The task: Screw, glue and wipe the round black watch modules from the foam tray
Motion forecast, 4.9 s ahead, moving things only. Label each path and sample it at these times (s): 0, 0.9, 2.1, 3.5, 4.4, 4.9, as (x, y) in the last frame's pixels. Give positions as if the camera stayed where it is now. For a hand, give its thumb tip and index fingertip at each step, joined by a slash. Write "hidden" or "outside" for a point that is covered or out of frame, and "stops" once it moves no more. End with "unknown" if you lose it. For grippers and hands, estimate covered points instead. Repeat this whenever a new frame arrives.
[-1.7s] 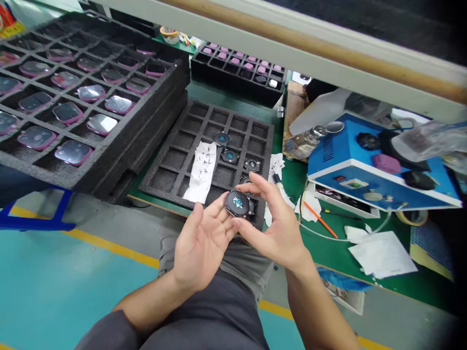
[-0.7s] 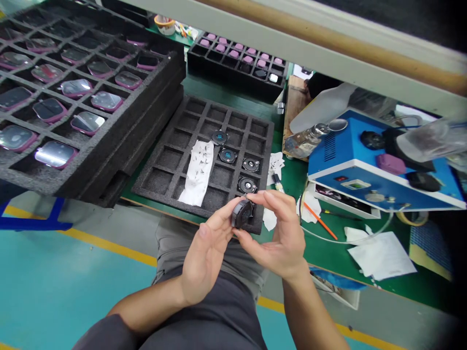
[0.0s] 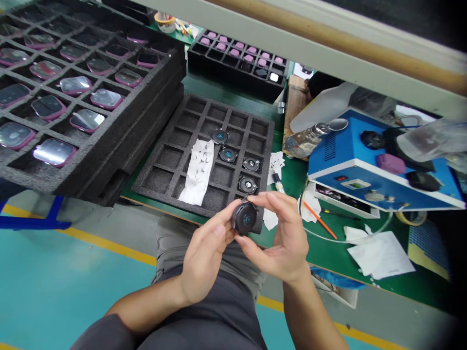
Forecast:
round black watch module: (244, 218) (240, 167) hidden (245, 143) stops
round black watch module: (220, 136) (220, 136) (215, 127) (191, 179) (287, 204) (275, 203)
stained white wiping cloth: (198, 172) (198, 172) (198, 172) (214, 192) (282, 196) (270, 191)
left hand: (222, 223)/(242, 202) (180, 194)/(193, 213) (188, 169)/(180, 159) (197, 179)/(192, 174) (280, 206)/(266, 198) (271, 204)/(261, 201)
right hand: (240, 234)/(269, 197) (238, 177)/(251, 145) (215, 144)/(216, 107) (228, 178)/(226, 184) (299, 206)/(292, 205) (279, 208)/(273, 206)

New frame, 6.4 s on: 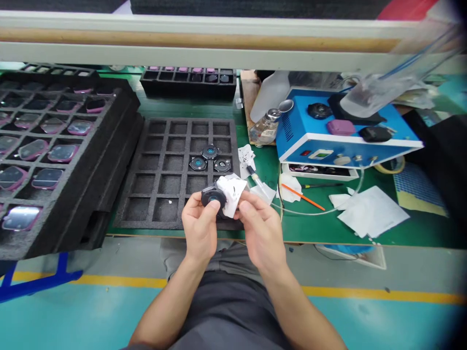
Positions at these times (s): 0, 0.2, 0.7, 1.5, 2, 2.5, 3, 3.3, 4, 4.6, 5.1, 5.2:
round black watch module: (213, 198) (218, 200) (219, 202) (217, 203) (220, 202) (216, 206) (222, 212) (214, 206) (157, 195) (163, 195) stops
stained white wiping cloth: (231, 193) (234, 191) (231, 182) (228, 189) (226, 188) (228, 191) (226, 194) (236, 184) (223, 198) (219, 210) (218, 193) (217, 204)
left hand: (221, 199)/(212, 197) (227, 201)/(217, 199) (225, 203)/(219, 197) (225, 206)/(223, 198) (225, 208)/(226, 198) (223, 210)/(226, 209) (231, 217)/(230, 221) (222, 212)/(217, 205) (163, 195)/(158, 196) (168, 196)/(163, 195) stops
right hand: (241, 200)/(238, 192) (238, 202)/(237, 201) (231, 199)/(229, 196) (228, 206)/(221, 204) (228, 205)/(224, 201) (229, 207)/(231, 205) (230, 204)/(233, 204) (247, 176)/(246, 176) (241, 194)/(237, 195) (228, 184)/(228, 188) (231, 169)/(229, 168) (231, 196)/(228, 196)

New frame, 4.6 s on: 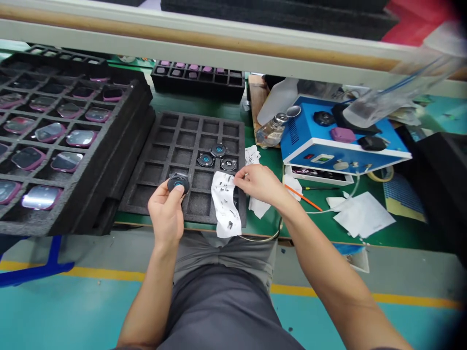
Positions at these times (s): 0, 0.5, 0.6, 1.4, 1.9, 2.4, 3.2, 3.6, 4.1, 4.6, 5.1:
round black watch module: (179, 184) (178, 185) (179, 185) (206, 189) (208, 191) (217, 197) (206, 188) (209, 191) (213, 198) (218, 204) (217, 196)
stained white wiping cloth: (226, 204) (228, 187) (228, 196) (235, 174) (214, 180) (224, 172) (223, 187) (240, 175) (226, 181) (233, 176) (247, 174)
left hand: (184, 184)/(178, 184) (185, 185)/(179, 184) (186, 185)/(180, 185) (214, 189)/(205, 186) (216, 192)/(211, 188) (226, 201)/(221, 193) (209, 188)/(202, 184) (214, 191)/(208, 186) (220, 197)/(218, 191) (225, 203)/(226, 197) (223, 200)/(220, 191)
right hand: (237, 180)/(235, 184) (243, 164)/(240, 163) (242, 189)/(238, 189) (247, 173)/(248, 169) (217, 197)/(211, 184) (238, 169)/(233, 168) (238, 174)/(228, 179) (239, 183)/(239, 181) (224, 197)/(220, 195) (243, 181)/(238, 180) (260, 173)/(255, 174)

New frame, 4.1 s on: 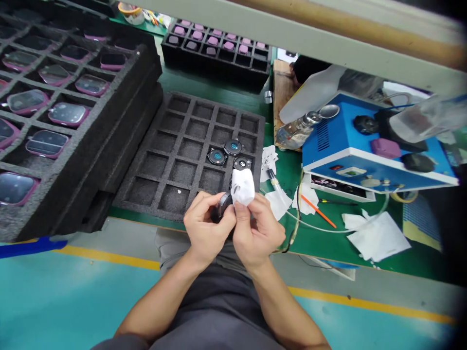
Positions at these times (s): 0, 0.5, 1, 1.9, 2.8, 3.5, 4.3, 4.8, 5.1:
stained white wiping cloth: (243, 187) (256, 183) (273, 183) (260, 186) (246, 191) (276, 182) (269, 183) (265, 187) (262, 188)
left hand: (233, 204)/(232, 197) (237, 211)/(240, 204) (237, 209)/(235, 198) (236, 205)/(233, 191) (234, 212)/(239, 202) (232, 201)/(226, 188) (234, 205)/(233, 193) stops
right hand: (238, 204)/(235, 203) (270, 192)/(262, 190) (293, 186)/(283, 185) (262, 196)/(259, 193) (254, 199)/(249, 196) (277, 187)/(278, 182) (261, 193)/(266, 184) (250, 199)/(259, 189) (250, 200)/(256, 191)

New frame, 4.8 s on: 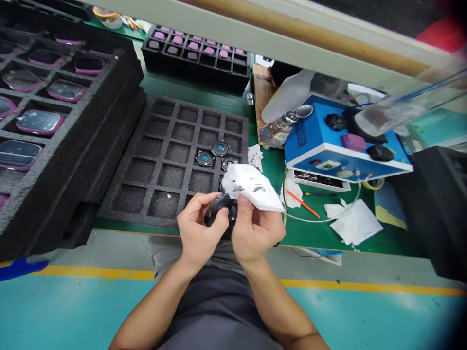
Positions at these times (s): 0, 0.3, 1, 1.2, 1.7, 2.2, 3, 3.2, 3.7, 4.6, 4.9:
round black watch module: (219, 209) (219, 209) (214, 210) (214, 210) (213, 211) (202, 195) (234, 201) (235, 205) (231, 209) (230, 207) (227, 206)
stained white wiping cloth: (252, 187) (249, 188) (242, 192) (242, 192) (240, 195) (251, 201) (271, 205) (271, 189) (240, 200) (243, 199) (239, 197)
left hand: (226, 209)/(223, 198) (227, 209)/(223, 197) (225, 208)/(222, 197) (223, 209)/(222, 198) (224, 213)/(226, 205) (206, 195)/(201, 187) (240, 202)/(232, 188) (242, 208)/(240, 193) (241, 211)/(244, 201) (239, 212)/(236, 201) (239, 210)/(233, 202)
right hand: (239, 199)/(246, 189) (238, 200)/(244, 192) (229, 205)/(239, 193) (229, 205)/(238, 192) (228, 209)/(237, 194) (262, 199)/(256, 196) (276, 203)/(283, 190) (273, 200)/(278, 194) (240, 204)/(234, 201) (243, 208)/(238, 203) (243, 207)/(233, 200)

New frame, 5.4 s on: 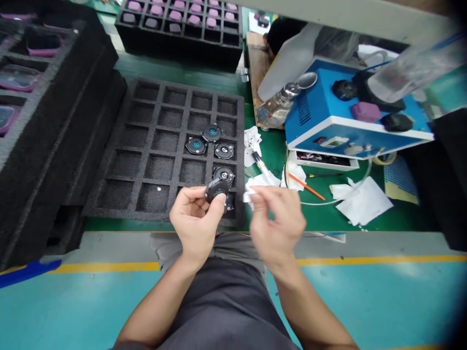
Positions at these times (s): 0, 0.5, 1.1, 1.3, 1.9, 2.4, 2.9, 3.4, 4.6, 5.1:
round black watch module: (217, 191) (220, 195) (221, 200) (223, 200) (221, 203) (226, 202) (225, 199) stops
stained white wiping cloth: (250, 194) (241, 191) (233, 190) (237, 189) (232, 192) (267, 189) (262, 196) (242, 194) (248, 180) (246, 181)
left hand: (225, 198)/(211, 198) (228, 198)/(212, 196) (231, 205)/(221, 203) (231, 206)/(222, 203) (232, 208)/(225, 207) (232, 206)/(222, 209) (231, 204)/(217, 194) (233, 203)/(230, 189) (233, 201)/(226, 199) (234, 201)/(223, 202)
right hand: (250, 198)/(242, 195) (242, 189)/(238, 184) (237, 200)/(231, 199) (237, 198)/(232, 201) (241, 196)/(230, 200) (276, 193)/(267, 196) (272, 189)/(262, 191) (248, 198)/(242, 196) (246, 176)/(243, 180) (240, 180)/(238, 184)

